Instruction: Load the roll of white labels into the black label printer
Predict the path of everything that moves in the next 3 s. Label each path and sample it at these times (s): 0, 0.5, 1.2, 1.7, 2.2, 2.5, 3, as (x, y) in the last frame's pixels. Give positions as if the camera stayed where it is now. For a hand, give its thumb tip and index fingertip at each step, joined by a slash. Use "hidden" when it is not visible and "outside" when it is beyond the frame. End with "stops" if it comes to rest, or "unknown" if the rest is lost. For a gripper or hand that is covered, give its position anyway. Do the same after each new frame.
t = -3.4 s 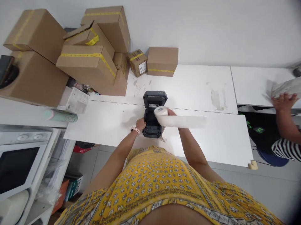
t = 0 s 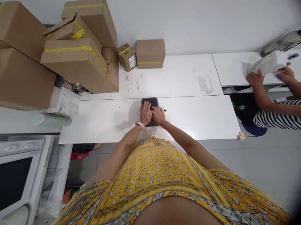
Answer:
left hand: (151, 111)/(151, 104) (151, 114)/(152, 105) (147, 114)/(145, 107) (154, 131)/(152, 132) (155, 133)/(152, 132) (140, 126)/(138, 124) (141, 114)/(144, 115)
right hand: (152, 113)/(150, 111) (151, 116)/(148, 108) (153, 115)/(150, 108) (156, 118)/(152, 113) (154, 118)/(152, 112) (150, 117)/(158, 105) (151, 117)/(159, 106)

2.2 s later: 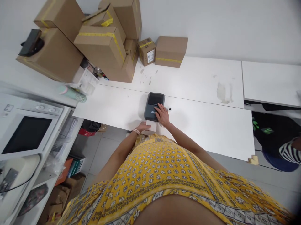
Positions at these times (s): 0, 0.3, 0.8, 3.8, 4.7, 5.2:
wide white label roll: hidden hidden hidden (154, 101) (155, 102) (166, 100)
left hand: (153, 127)/(151, 126) (141, 117)/(141, 116) (144, 105)/(148, 107) (150, 107)/(149, 108) stops
right hand: (156, 112)/(155, 106) (153, 111)/(163, 101) (153, 111)/(164, 103) (150, 96)/(150, 94) (153, 106)/(152, 99) (167, 105)/(165, 95)

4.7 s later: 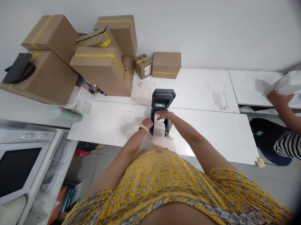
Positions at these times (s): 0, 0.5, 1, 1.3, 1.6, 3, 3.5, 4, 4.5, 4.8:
wide white label roll: (159, 116) (176, 118) (178, 112) (172, 114) stops
small narrow white label roll: hidden hidden hidden hidden (174, 121) (158, 122) stops
left hand: (152, 122)/(151, 122) (152, 121)/(151, 122) (152, 121)/(151, 121) (152, 121)/(151, 121) (153, 121)/(151, 121) (154, 121)/(151, 122) (157, 125)/(152, 122) (157, 125)/(152, 122) (157, 125)/(157, 118) (160, 131)/(162, 124)
right hand: (158, 120)/(155, 113) (177, 122)/(172, 111) (175, 115)/(179, 108) (172, 118)/(174, 110) (177, 124)/(177, 118) (158, 122)/(156, 120) (160, 123)/(156, 120) (163, 132)/(161, 126) (162, 134)/(160, 129) (166, 132)/(163, 129)

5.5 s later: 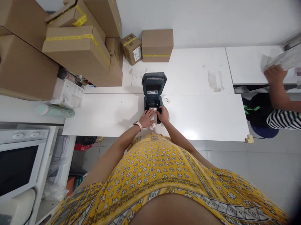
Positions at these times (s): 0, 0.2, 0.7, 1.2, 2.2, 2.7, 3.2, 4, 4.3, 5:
left hand: (154, 121)/(156, 112) (154, 121)/(156, 112) (155, 122)/(156, 113) (157, 124)/(156, 113) (155, 129)/(158, 123) (156, 131)/(160, 129) (159, 129)/(156, 133) (151, 118)/(149, 118) unknown
right hand: (158, 111)/(159, 108) (157, 111)/(159, 107) (158, 111)/(159, 107) (157, 111)/(159, 107) (167, 89)/(169, 81) (163, 100)/(159, 95) (157, 123)/(157, 115) (156, 123)/(156, 115) (159, 121)/(157, 115) (154, 121)/(152, 116)

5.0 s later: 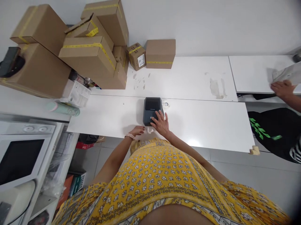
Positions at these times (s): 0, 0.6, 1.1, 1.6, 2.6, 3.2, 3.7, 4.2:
small narrow white label roll: (152, 113) (152, 113) (152, 113) (152, 113) (159, 119) (175, 112) hidden hidden
left hand: (147, 129)/(146, 128) (143, 111)/(148, 112) (142, 106)/(142, 104) (148, 111)/(145, 113) (145, 112)/(145, 112) stops
right hand: (152, 123)/(151, 118) (156, 126)/(158, 115) (160, 95)/(166, 85) (166, 85)/(170, 79) (160, 122)/(156, 118) (177, 116)/(173, 111) (165, 109)/(168, 101) (167, 102)/(164, 100)

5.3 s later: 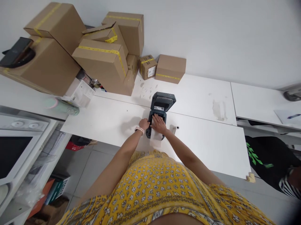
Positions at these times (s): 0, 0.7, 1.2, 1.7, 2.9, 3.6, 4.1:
wide white label roll: (158, 122) (164, 128) (164, 128) hidden hidden hidden hidden
left hand: (149, 123)/(148, 124) (150, 97)/(150, 91) (164, 120)/(163, 113) (158, 126)/(157, 127) (154, 124)/(157, 117) stops
right hand: (152, 125)/(153, 117) (156, 147)/(152, 142) (170, 140)/(167, 138) (163, 123)/(163, 117) (158, 126)/(158, 118) stops

